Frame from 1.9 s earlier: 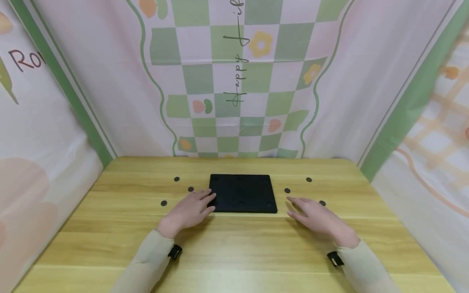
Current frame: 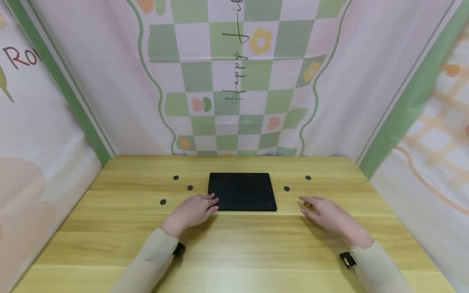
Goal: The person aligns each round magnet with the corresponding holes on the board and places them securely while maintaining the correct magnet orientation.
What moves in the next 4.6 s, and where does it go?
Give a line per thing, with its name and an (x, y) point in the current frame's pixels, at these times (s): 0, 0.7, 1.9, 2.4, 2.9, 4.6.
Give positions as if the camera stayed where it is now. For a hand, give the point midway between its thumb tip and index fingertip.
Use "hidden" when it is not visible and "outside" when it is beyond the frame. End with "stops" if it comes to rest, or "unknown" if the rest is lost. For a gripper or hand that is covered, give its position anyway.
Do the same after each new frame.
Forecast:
right hand: (310, 204) (321, 201) (329, 201) stops

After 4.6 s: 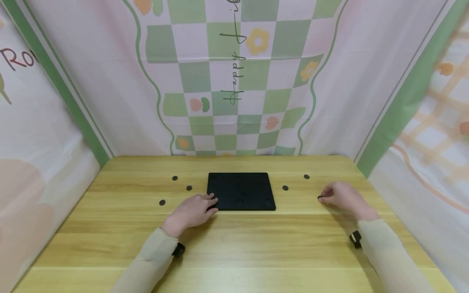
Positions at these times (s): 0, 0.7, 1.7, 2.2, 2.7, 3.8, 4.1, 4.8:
small round black magnet: (320, 197) (320, 196) (320, 197) (316, 196) (311, 195) (299, 195) (295, 195) (288, 196)
right hand: (329, 200) (329, 199) (329, 199) (326, 198) (322, 198) (311, 197) (306, 197) (298, 197)

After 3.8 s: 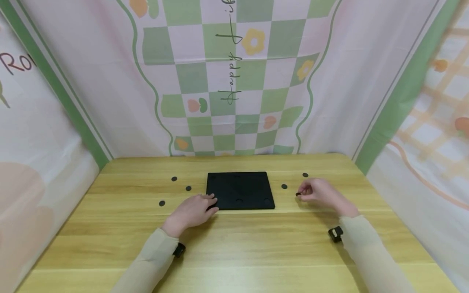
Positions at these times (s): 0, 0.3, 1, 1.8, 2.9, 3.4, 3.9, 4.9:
small round black magnet: (298, 194) (293, 194) (286, 194) (279, 194) (273, 195) (269, 197) stops
right hand: (310, 195) (305, 195) (297, 195) (290, 196) (282, 197) (279, 198) stops

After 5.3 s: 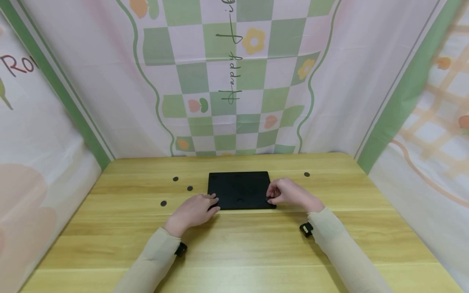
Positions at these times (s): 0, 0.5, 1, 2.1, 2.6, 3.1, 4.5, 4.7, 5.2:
right hand: (278, 200) (278, 200) (278, 200) (290, 194) (294, 190) (296, 187) stops

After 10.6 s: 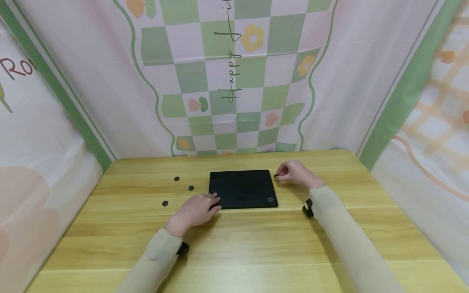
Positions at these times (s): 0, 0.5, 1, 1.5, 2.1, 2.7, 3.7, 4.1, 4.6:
small round black magnet: (276, 175) (275, 175) (273, 174) (272, 173) (270, 174) (268, 173) stops
right hand: (287, 177) (285, 177) (283, 177) (282, 176) (280, 175) (277, 175) stops

